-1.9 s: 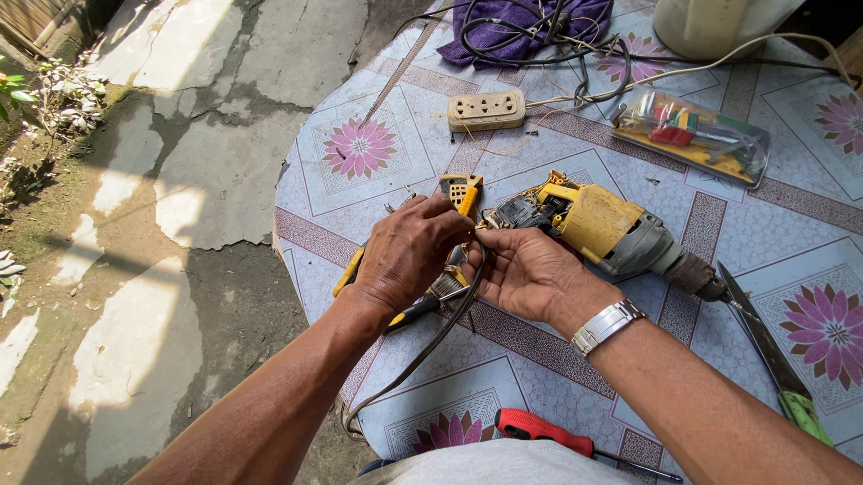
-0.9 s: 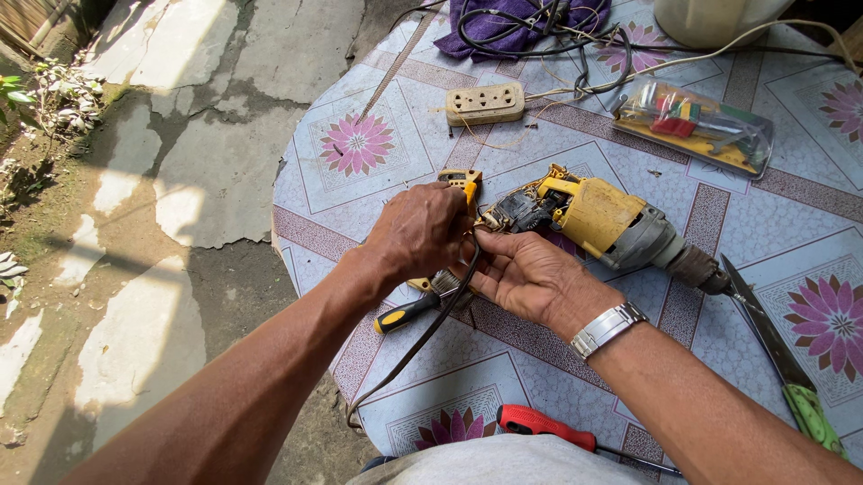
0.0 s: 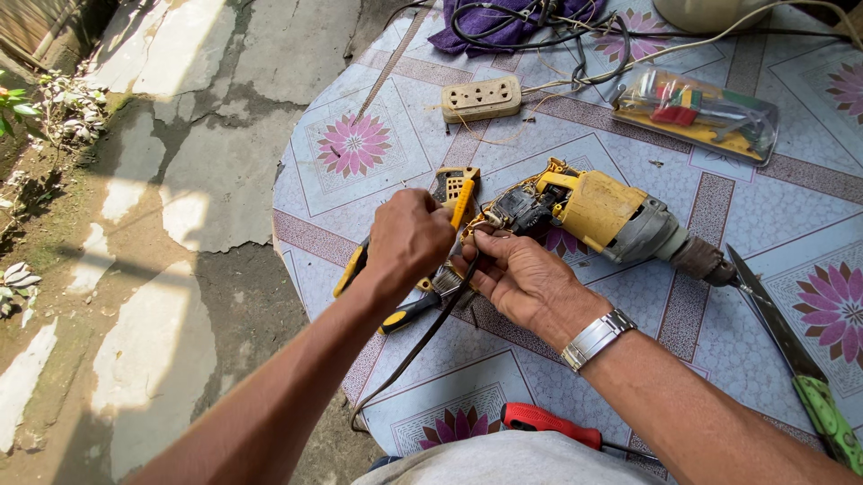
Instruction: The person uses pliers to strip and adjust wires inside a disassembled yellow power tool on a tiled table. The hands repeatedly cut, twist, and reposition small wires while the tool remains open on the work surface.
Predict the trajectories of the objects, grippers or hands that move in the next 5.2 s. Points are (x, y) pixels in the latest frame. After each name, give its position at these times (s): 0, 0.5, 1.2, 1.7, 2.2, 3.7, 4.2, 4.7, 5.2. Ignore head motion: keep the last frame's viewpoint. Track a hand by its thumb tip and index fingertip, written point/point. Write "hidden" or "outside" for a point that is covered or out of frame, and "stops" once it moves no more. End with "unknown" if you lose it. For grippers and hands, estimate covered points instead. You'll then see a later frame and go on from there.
left hand: (444, 207)/(441, 221) (454, 228)/(454, 234) (462, 223)/(464, 229) (457, 221)/(463, 238) (463, 223)/(462, 237) (475, 224)/(463, 228) (481, 225)/(482, 233) (477, 218)/(477, 226) (479, 217)/(479, 224)

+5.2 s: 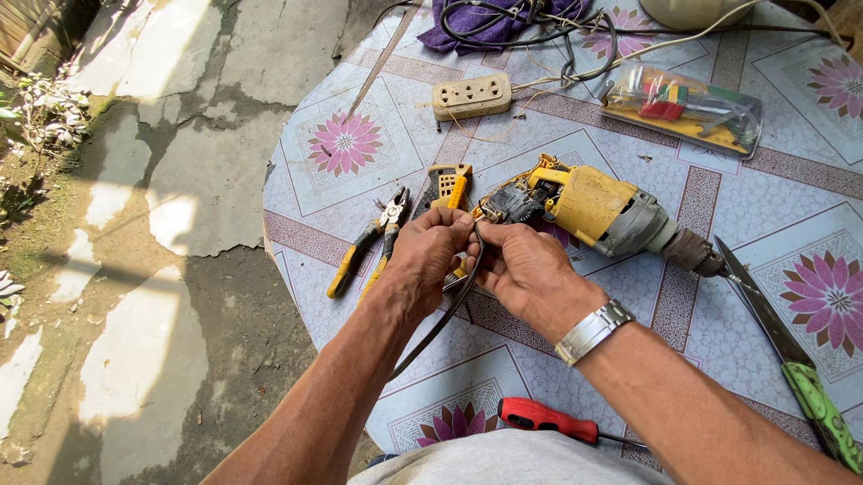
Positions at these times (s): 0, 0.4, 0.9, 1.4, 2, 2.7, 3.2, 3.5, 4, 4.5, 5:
black power cord: (434, 330) (439, 333) (440, 331) (454, 296) (449, 302) (440, 311) (434, 328) (432, 327) (432, 327) (426, 326) (423, 327)
left hand: (471, 214)/(471, 222) (469, 216)/(471, 223) (472, 212)/(471, 222) (474, 207)/(476, 217) (471, 212)/(473, 220) (466, 214)/(466, 222) (467, 207)/(469, 215) (448, 202)/(460, 210) (461, 208)/(453, 215) (459, 205)/(450, 216) (459, 203)/(451, 209)
right hand: (482, 224)/(474, 225) (478, 227)/(473, 233) (481, 221)/(492, 223) (488, 229)/(488, 224) (485, 230)/(490, 221) (485, 238)/(469, 222) (473, 205)/(470, 214) (475, 210)/(465, 219) (475, 213)/(467, 218) stops

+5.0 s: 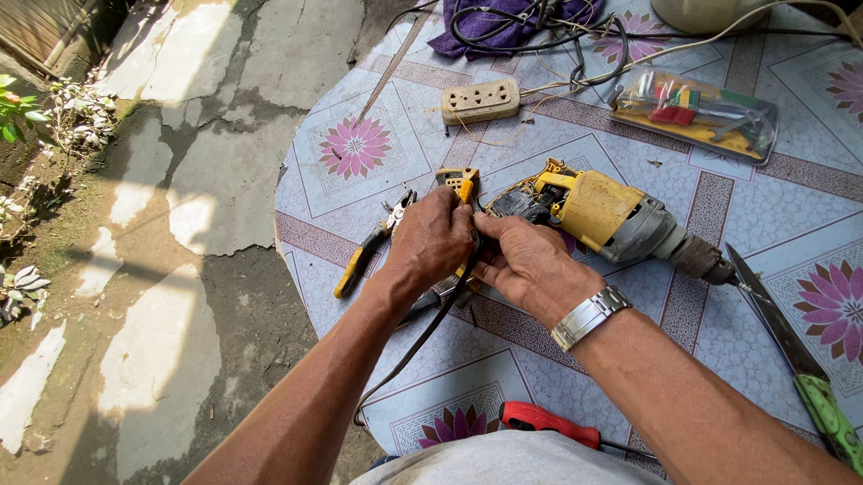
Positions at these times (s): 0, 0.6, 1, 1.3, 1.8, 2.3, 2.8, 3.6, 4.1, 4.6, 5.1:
yellow and black pliers: (376, 241) (376, 241) (376, 241) (376, 241) (376, 241) (376, 241) (384, 240) (361, 240) (395, 274) (407, 268) (408, 265)
black power cord: (429, 330) (431, 332) (430, 331) (431, 328) (434, 330) (435, 335) (428, 337) (433, 344) (437, 347) stops
left hand: (467, 207)/(459, 213) (457, 222)/(460, 217) (465, 222)/(466, 215) (468, 218)/(467, 216) (470, 215)/(462, 222) (451, 207)/(467, 194) (393, 249)/(386, 223) (390, 221)/(389, 235) (410, 288)/(421, 278) (411, 277)/(424, 241) (407, 270)/(423, 239)

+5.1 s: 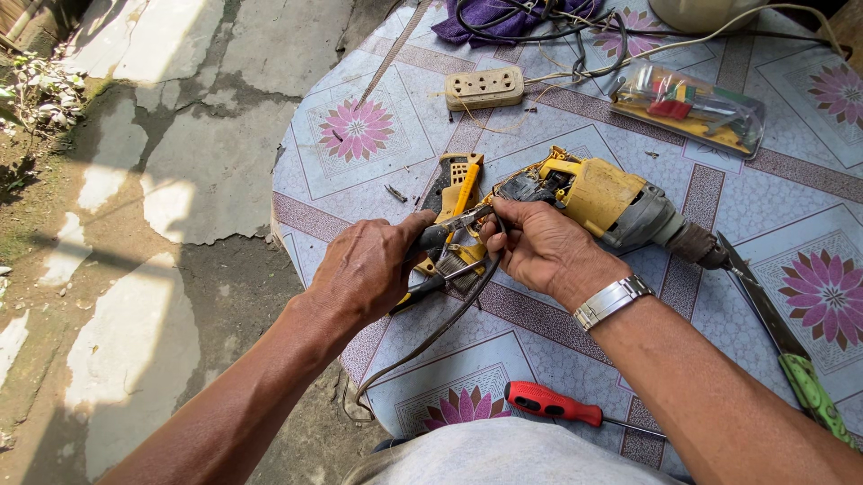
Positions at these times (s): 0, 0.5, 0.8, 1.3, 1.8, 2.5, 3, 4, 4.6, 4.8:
yellow and black pliers: (430, 237) (430, 240) (430, 242) (432, 243) (431, 241) (412, 204) (458, 185) (484, 178) (469, 172) (436, 208)
black power cord: (444, 327) (444, 329) (458, 334) (463, 335) (461, 335) (461, 330) (458, 331) stops
left hand: (416, 248)/(432, 218) (414, 250)/(414, 248) (408, 254)/(399, 260) (427, 260)/(411, 264) (418, 255)/(401, 265) (413, 223)/(417, 217) (460, 227)/(468, 200) (485, 208)/(475, 182) (481, 206)/(466, 188) (461, 231)/(445, 234)
right hand: (498, 198)/(492, 209) (496, 199)/(491, 209) (495, 204)/(501, 213) (499, 212)/(507, 217) (495, 216)/(494, 223) (501, 209)/(500, 216) stops

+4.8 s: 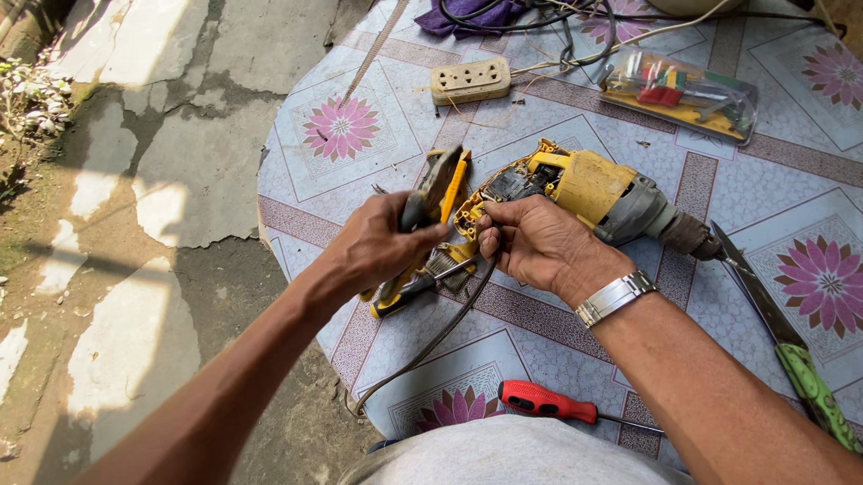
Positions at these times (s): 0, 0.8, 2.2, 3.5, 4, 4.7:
yellow and black pliers: (414, 216) (415, 227) (415, 225) (422, 251) (404, 227) (416, 221)
left hand: (451, 230)/(435, 233) (420, 244)/(409, 236) (423, 235)/(387, 246) (430, 243)/(459, 268) (399, 251)/(408, 228) (392, 224)/(421, 188)

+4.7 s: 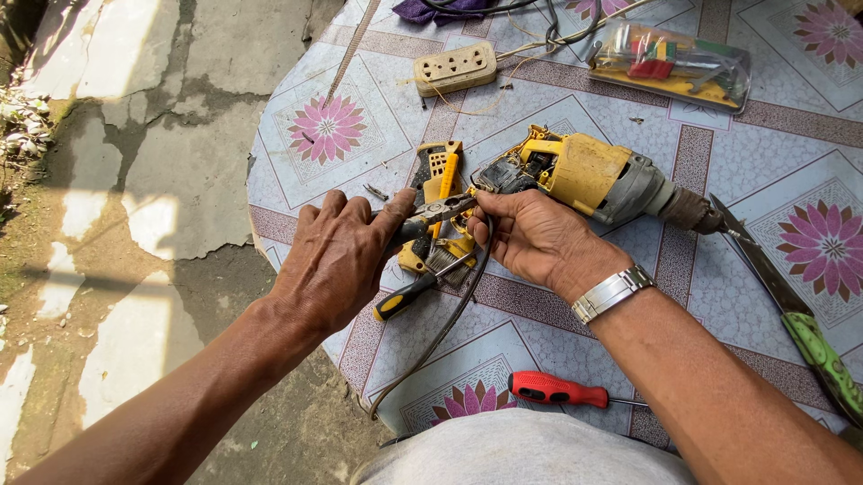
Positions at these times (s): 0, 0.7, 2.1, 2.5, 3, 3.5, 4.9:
yellow and black pliers: (406, 229) (408, 228) (418, 262) (393, 251) (397, 218) (408, 215) (417, 257)
black power cord: (445, 329) (444, 331) (459, 331) (447, 329) (450, 328) (452, 331) (464, 328)
left hand: (381, 235)/(408, 194) (385, 236)/(406, 207) (442, 251)/(440, 284) (410, 263)/(411, 278) (375, 227)/(398, 184) (367, 221)/(411, 172) (433, 267)/(423, 269)

